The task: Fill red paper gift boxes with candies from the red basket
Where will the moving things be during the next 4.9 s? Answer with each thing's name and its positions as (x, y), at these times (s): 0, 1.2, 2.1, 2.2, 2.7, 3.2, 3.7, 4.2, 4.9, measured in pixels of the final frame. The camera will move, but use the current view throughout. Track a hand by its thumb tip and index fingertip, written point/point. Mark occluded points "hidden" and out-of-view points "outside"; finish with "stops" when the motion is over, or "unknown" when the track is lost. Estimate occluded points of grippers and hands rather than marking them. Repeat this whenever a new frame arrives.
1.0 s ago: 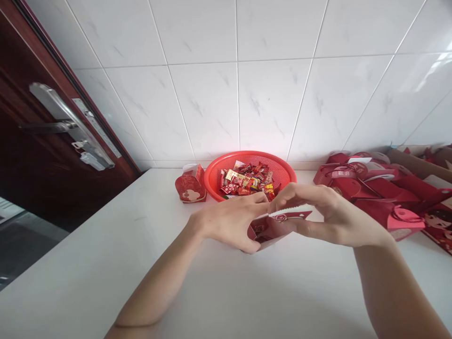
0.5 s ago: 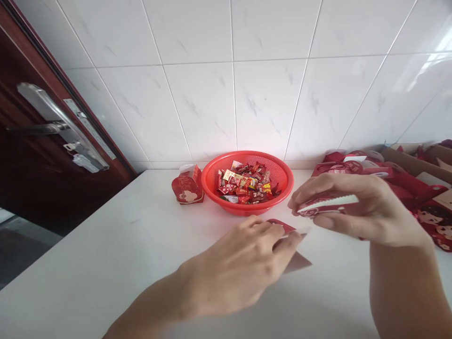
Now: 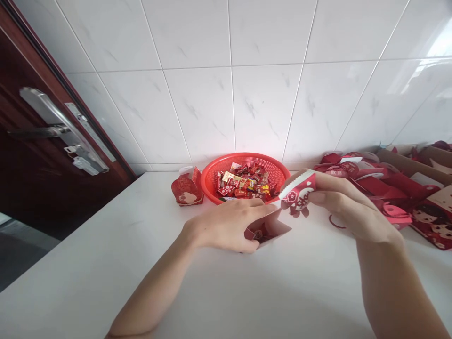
red gift bag with wedding couple print: (268, 229) (257, 232) (264, 218) (263, 214) (261, 214) (260, 215) (259, 219) (262, 217) (259, 213)
left hand: (259, 243)/(285, 216) (247, 228)/(272, 200) (252, 185)/(254, 164) (251, 186)/(252, 162) (251, 185)/(254, 172) (254, 187)/(253, 173) (253, 184)/(249, 176) (251, 185)/(249, 176) (252, 180)/(254, 175)
right hand: (300, 192)/(304, 208) (267, 212)/(260, 220) (274, 190)/(275, 187) (273, 189)/(276, 188) (273, 186)/(267, 173) (273, 185)/(265, 173) (272, 186)/(266, 185) (274, 180)/(274, 179) (270, 180)/(269, 176)

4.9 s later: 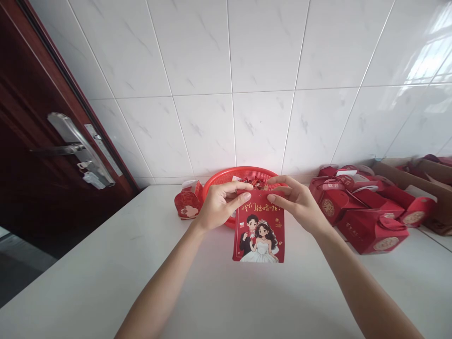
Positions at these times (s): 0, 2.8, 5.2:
red gift bag with wedding couple print: (259, 226) (432, 230) (432, 230)
left hand: (252, 195)/(253, 189) (261, 218)/(263, 214) unknown

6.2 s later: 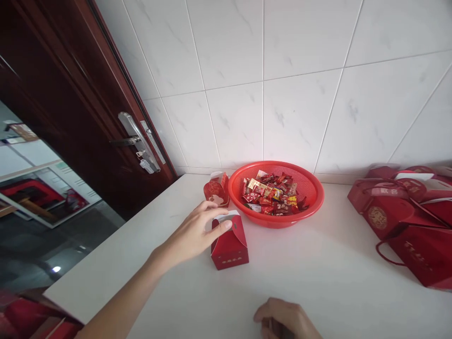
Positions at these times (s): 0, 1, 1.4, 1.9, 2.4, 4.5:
red paper gift box with white interior: (229, 241) (266, 256) (271, 257) (270, 260) (257, 254) (257, 254)
long gold candy packet: (265, 189) (265, 189) (265, 189) (265, 189) (265, 189) (265, 176)
left hand: (229, 221)/(231, 214) (255, 235)/(262, 229) (259, 279)/(262, 225) (251, 278)/(264, 224) (238, 261)/(260, 223) (261, 179)/(264, 173)
right hand: (265, 333)/(253, 328) (293, 281)/(285, 262) (300, 270)/(301, 268) (299, 281)/(300, 276) (294, 298)/(286, 274) (286, 267)/(284, 274)

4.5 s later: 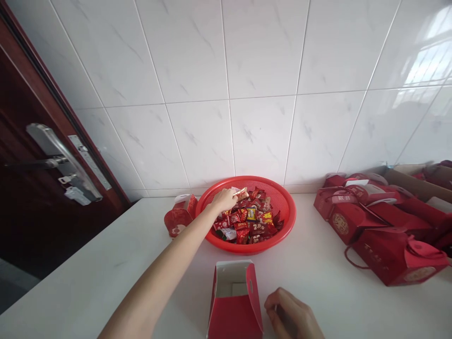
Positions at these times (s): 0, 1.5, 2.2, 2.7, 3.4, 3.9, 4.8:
long gold candy packet: (239, 194) (242, 203) (239, 194) (238, 192) (233, 187) (235, 186) (240, 205)
left hand: (236, 198)/(239, 191) (237, 204)/(233, 207) (239, 203)/(240, 197) (246, 199)/(243, 194) (242, 188)/(239, 179) (246, 187)/(242, 181) (248, 191)/(249, 195)
right hand: (272, 306)/(270, 318) (274, 311)/(268, 323) (273, 312)/(267, 321) (271, 312)/(267, 321) (273, 311)/(268, 320) (277, 283)/(273, 288) (262, 189)/(265, 193)

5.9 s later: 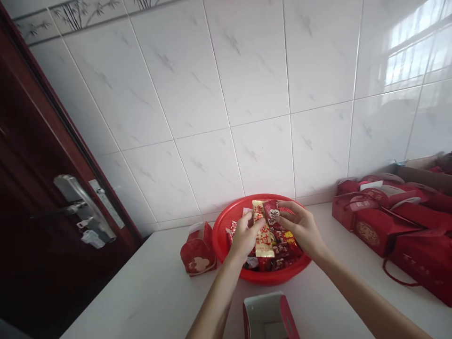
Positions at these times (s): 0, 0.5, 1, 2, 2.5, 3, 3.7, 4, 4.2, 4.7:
long gold candy packet: (263, 229) (262, 234) (263, 235) (257, 248) stops
dark red candy with white logo: (273, 212) (274, 214) (274, 215) (280, 214) (280, 212) (282, 213) (272, 212) (270, 212) (276, 212) (283, 209)
left hand: (270, 217)/(267, 210) (268, 218)/(268, 217) (266, 216)/(267, 218) (241, 218)/(245, 214) (236, 232)/(242, 230) unknown
right hand: (275, 215)/(276, 207) (277, 219)/(275, 209) (278, 218)/(274, 210) (280, 214)/(281, 208) (281, 212)/(282, 207) (281, 213)/(282, 208) (275, 212)/(272, 214) (276, 210)/(275, 210) (280, 210)/(278, 208) (284, 208)/(285, 201)

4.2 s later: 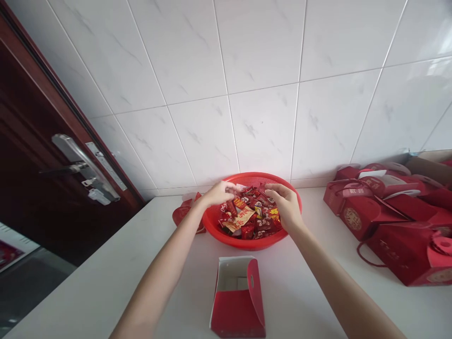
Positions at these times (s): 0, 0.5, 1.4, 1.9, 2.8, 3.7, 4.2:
dark red candy with white logo: (261, 190) (270, 188) (270, 188) (271, 188) (270, 188) (277, 183) (277, 184)
left hand: (233, 197)/(239, 194) (241, 202)/(244, 199) (248, 205)/(253, 198) (253, 192)/(247, 195) (259, 189)/(259, 186) (244, 190)/(244, 190) (241, 207)/(249, 199)
right hand: (265, 189)/(265, 187) (270, 187)/(273, 181) (271, 189)/(276, 182) (270, 189)/(276, 183) (268, 185)/(273, 185) (276, 180)/(280, 184) (275, 180)/(280, 184)

